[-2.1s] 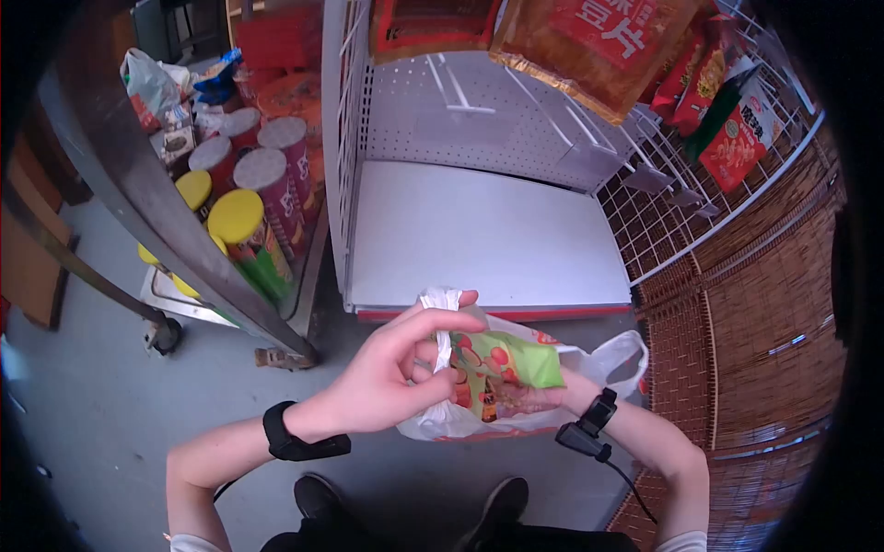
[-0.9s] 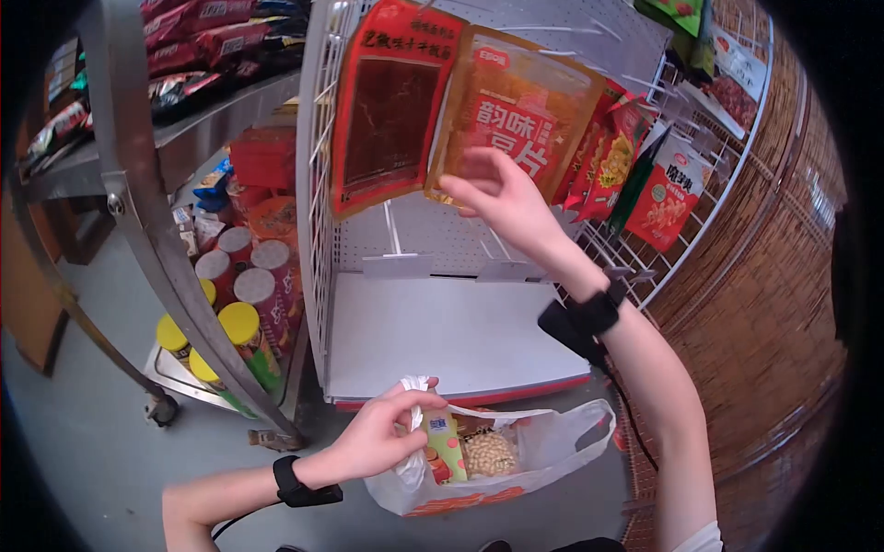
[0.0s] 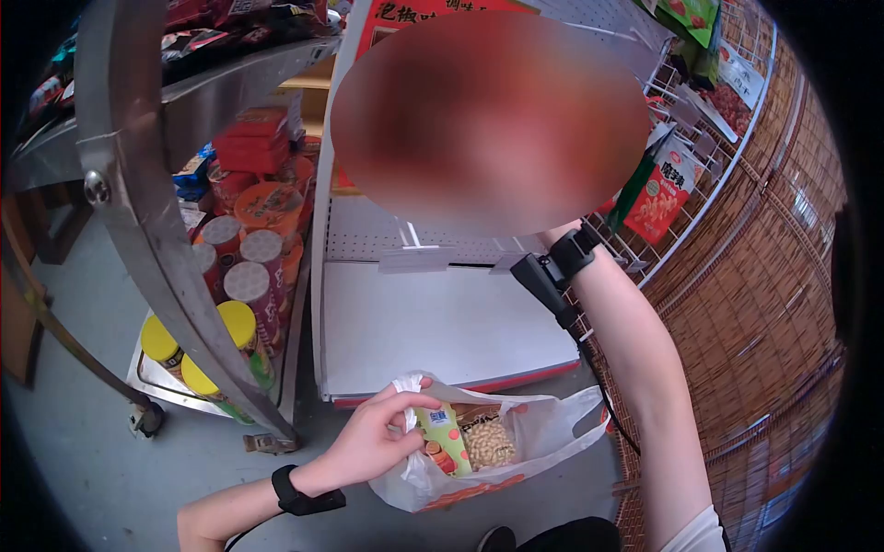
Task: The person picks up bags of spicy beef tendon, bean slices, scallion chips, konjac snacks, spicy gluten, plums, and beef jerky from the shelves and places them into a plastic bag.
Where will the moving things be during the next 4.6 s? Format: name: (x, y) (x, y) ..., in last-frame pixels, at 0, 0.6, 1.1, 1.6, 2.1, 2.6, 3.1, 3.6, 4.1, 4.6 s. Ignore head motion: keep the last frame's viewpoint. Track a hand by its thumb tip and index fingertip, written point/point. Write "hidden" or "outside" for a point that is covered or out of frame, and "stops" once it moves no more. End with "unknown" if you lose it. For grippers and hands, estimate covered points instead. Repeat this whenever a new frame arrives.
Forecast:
white plastic shopping bag: (472, 447) (506, 440) (496, 430) (502, 436) (495, 440) (480, 451) (477, 449) (478, 444) (489, 442) (452, 439)
light green fruit snack pouch: (442, 439) (463, 435) (461, 431) hidden hidden hidden hidden hidden hidden hidden
red spicy beef tendon packet: (428, 90) (516, 191) (524, 462) (440, 440) (457, 442) (435, 451) (433, 449) (437, 443) (448, 441) (446, 434)
red spicy beef tendon packet: hidden hidden hidden hidden (436, 133) (433, 103) (427, 107) (431, 115) (511, 125) (515, 454)
left hand: (417, 439)/(437, 406) (422, 430)/(440, 397) (428, 437)/(449, 399) (432, 453)/(457, 411) (419, 445)/(440, 409) (406, 452)/(427, 418) (398, 453)/(419, 417) (400, 446)/(418, 410) (404, 442)/(423, 407) (413, 444)/(432, 401)
right hand: (450, 124)/(445, 115) (583, 200)/(556, 174) (548, 451)/(529, 449) (466, 434)/(454, 430) (498, 403)/(490, 393) (431, 140)/(443, 124) (451, 125)/(503, 107) (447, 131)/(444, 128) (556, 150)/(538, 139) (564, 436)/(545, 422)

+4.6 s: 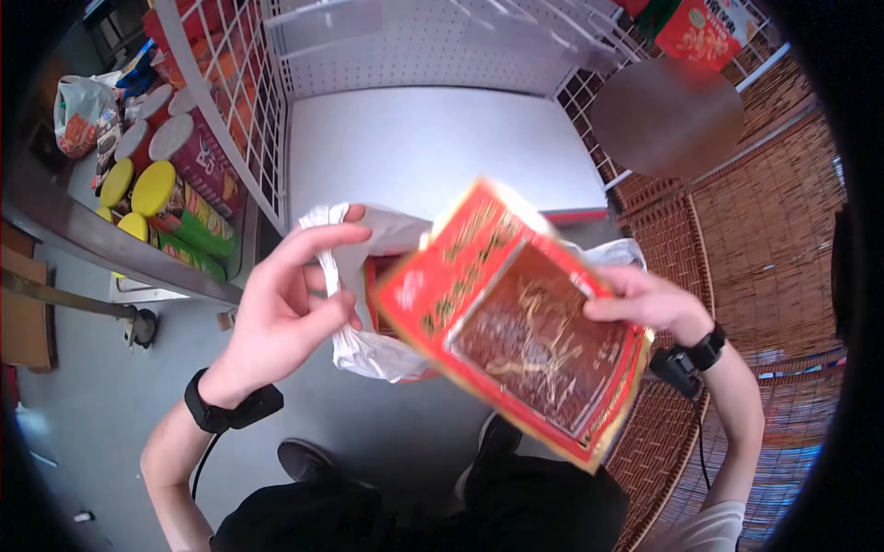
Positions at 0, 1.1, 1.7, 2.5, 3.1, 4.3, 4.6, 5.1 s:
white plastic shopping bag: (401, 297) (535, 298) (521, 311) (498, 309) (505, 302) (488, 300) (503, 292) (502, 306)
red spicy beef tendon packet: (514, 324) (428, 296) (450, 302) (434, 304) (436, 297) (423, 295) (412, 295) (401, 302)
orange bean slices packet: hidden hidden hidden hidden hidden (492, 301) (514, 284) (507, 307)
left hand: (340, 304)/(365, 233) (382, 299)/(428, 212) (372, 308)/(418, 225) (358, 313)/(398, 236) (356, 304)/(395, 227) (348, 327)/(391, 248) (357, 309)/(394, 232) (359, 309)/(394, 239)
right hand: (586, 307)/(559, 280) (457, 297)/(457, 289) outside outside (727, 2)/outside (516, 291)/(515, 280) (544, 294)/(547, 283) outside

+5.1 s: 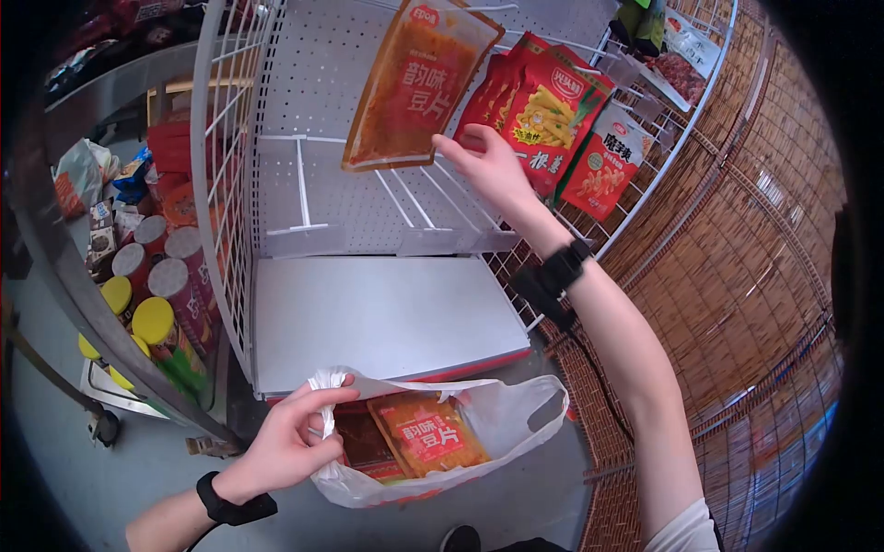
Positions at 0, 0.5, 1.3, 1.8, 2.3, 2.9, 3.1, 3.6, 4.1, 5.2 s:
white plastic shopping bag: (431, 437) (414, 437) (393, 435) (463, 423) (480, 436) (497, 436) (478, 439) (484, 435) (486, 441) (473, 431)
red spicy beef tendon packet: (362, 439) (352, 440) (374, 435) (431, 431) (420, 432) (422, 437) (427, 441) (442, 433) stops
orange bean slices packet: (418, 86) (426, 89) (491, 400) (459, 422) (507, 427) (523, 437) (523, 439) (525, 429) (525, 433) (516, 425)
red scallion chips bag: (550, 117) (550, 117) (550, 117) (550, 117) (550, 117) (550, 117) (550, 117) (551, 117) (564, 120) (606, 128)
left hand: (333, 443)/(356, 398) (317, 447)/(341, 400) (329, 443)/(353, 393) (360, 434)/(383, 379) (375, 420)/(392, 357) (399, 401)/(410, 354) (396, 397)/(405, 354) (398, 411)/(412, 366) (400, 420)/(413, 372) (385, 419)/(399, 374)
right hand: (442, 139)/(463, 132) (432, 125)/(436, 122) (566, 392)/(546, 357) (479, 411)/(470, 411) (543, 486)/(538, 455) (589, 218)/(582, 206) (564, 149)/(586, 154) (534, 162)/(559, 170) (535, 175)/(556, 170) (600, 158)/(591, 146)

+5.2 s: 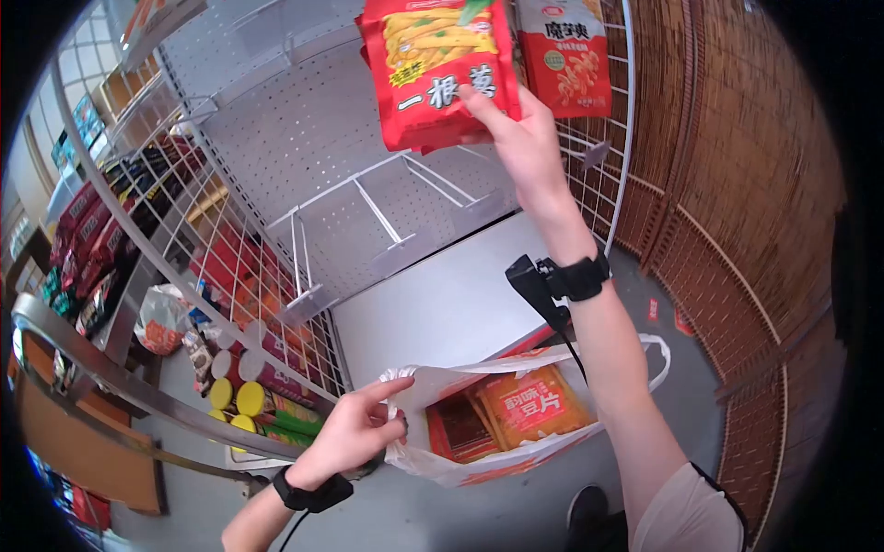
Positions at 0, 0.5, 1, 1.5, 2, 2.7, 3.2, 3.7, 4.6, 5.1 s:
white plastic shopping bag: (497, 417) (496, 412) (464, 406) (482, 403) (487, 406) (485, 410) (489, 410) (477, 410) (490, 409) (500, 416)
red spicy beef tendon packet: (460, 426) (428, 428) (414, 417) hidden hidden hidden hidden hidden hidden hidden
orange bean slices packet: (532, 406) (493, 415) (461, 402) (490, 393) (492, 404) (495, 409) (498, 409) (490, 406) (532, 411) (531, 410)
red scallion chips bag: (442, 55) (484, 73) (508, 437) (459, 424) (429, 414) (432, 419) (436, 419) (434, 415) (430, 425) (433, 428)
red scallion chips bag: hidden (434, 175) (434, 175) (434, 175) (434, 175) (414, 78) (401, 91) (487, 296) (485, 412) (484, 417)
red scallion chips bag: hidden hidden hidden hidden hidden hidden hidden (426, 111) (426, 111) (421, 74)
right hand: (468, 88)/(463, 77) (548, 132)/(532, 113) (561, 402)/(549, 400) (480, 424)/(481, 425) (459, 160)/(475, 132) (450, 105)/(473, 91) (432, 79)/(429, 76) (542, 294)/(523, 276) (524, 382)/(527, 372) (453, 95)/(484, 76)

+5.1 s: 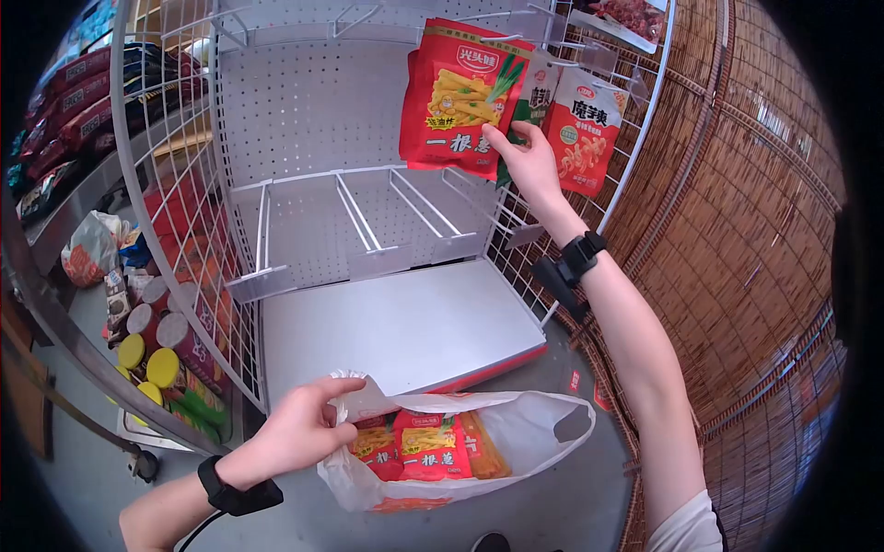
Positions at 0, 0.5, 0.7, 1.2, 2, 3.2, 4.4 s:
white plastic shopping bag: (449, 447) (444, 445) (443, 445) (426, 433) (448, 438) (433, 434) (416, 427)
orange bean slices packet: (482, 446) (480, 444) (478, 443) (456, 437) (475, 427) (469, 436) (444, 409)
red scallion chips bag: (376, 448) (371, 447) (370, 445) (363, 439) (360, 440) (349, 433) hidden
red scallion chips bag: (432, 446) (430, 445) (428, 444) (414, 438) (454, 456) (439, 439) hidden
red scallion chips bag: (464, 99) (456, 100) (457, 104) (543, 227) (398, 450) (390, 439) (383, 432)
red scallion chips bag: hidden hidden hidden (447, 129) (447, 129) (443, 105) (468, 463)
right hand: (487, 130)/(513, 125) (467, 127)/(486, 126) (473, 120)/(471, 120) (568, 227)/(545, 210) (419, 451)/(419, 439) (446, 127)/(464, 127) (497, 436)/(483, 437)

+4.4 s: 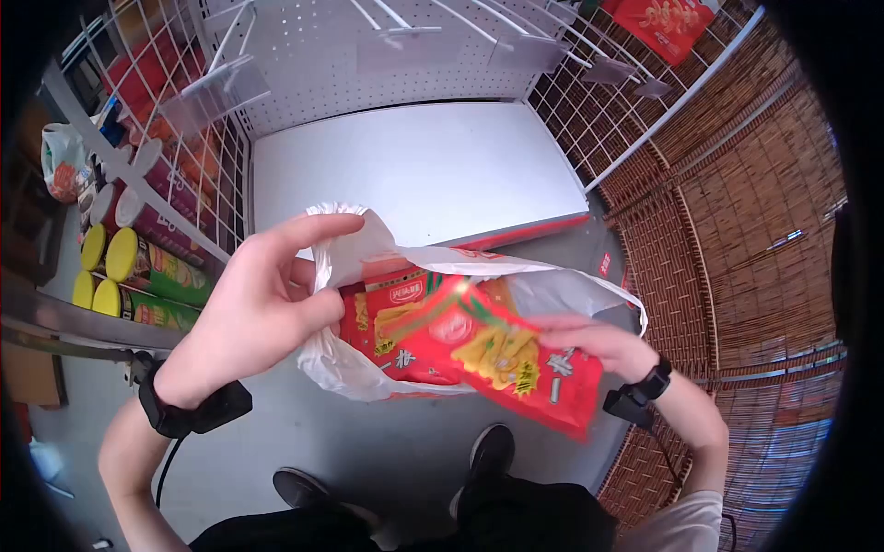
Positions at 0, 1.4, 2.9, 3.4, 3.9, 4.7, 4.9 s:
white plastic shopping bag: (449, 317) (441, 363) (503, 338) (513, 352) (509, 356) (504, 331) (500, 333)
red scallion chips bag: (398, 324) (390, 351) (439, 340) (451, 343) (437, 353) (430, 335) (434, 333)
red scallion chips bag: (500, 359) (485, 362) (541, 303) hidden hidden hidden hidden
red scallion chips bag: hidden outside (522, 356) (551, 349) (545, 349) (542, 320) (542, 320)
left hand: (319, 307)/(354, 234) (347, 303)/(368, 230) (346, 314)/(383, 235) (353, 308)/(378, 234) (364, 304)/(379, 230) (337, 308)/(353, 235) (331, 310)/(347, 234)
right hand: (542, 329)/(520, 323) outside (541, 333)/(518, 336) (570, 385)/(572, 355) (692, 90)/(683, 80) outside outside

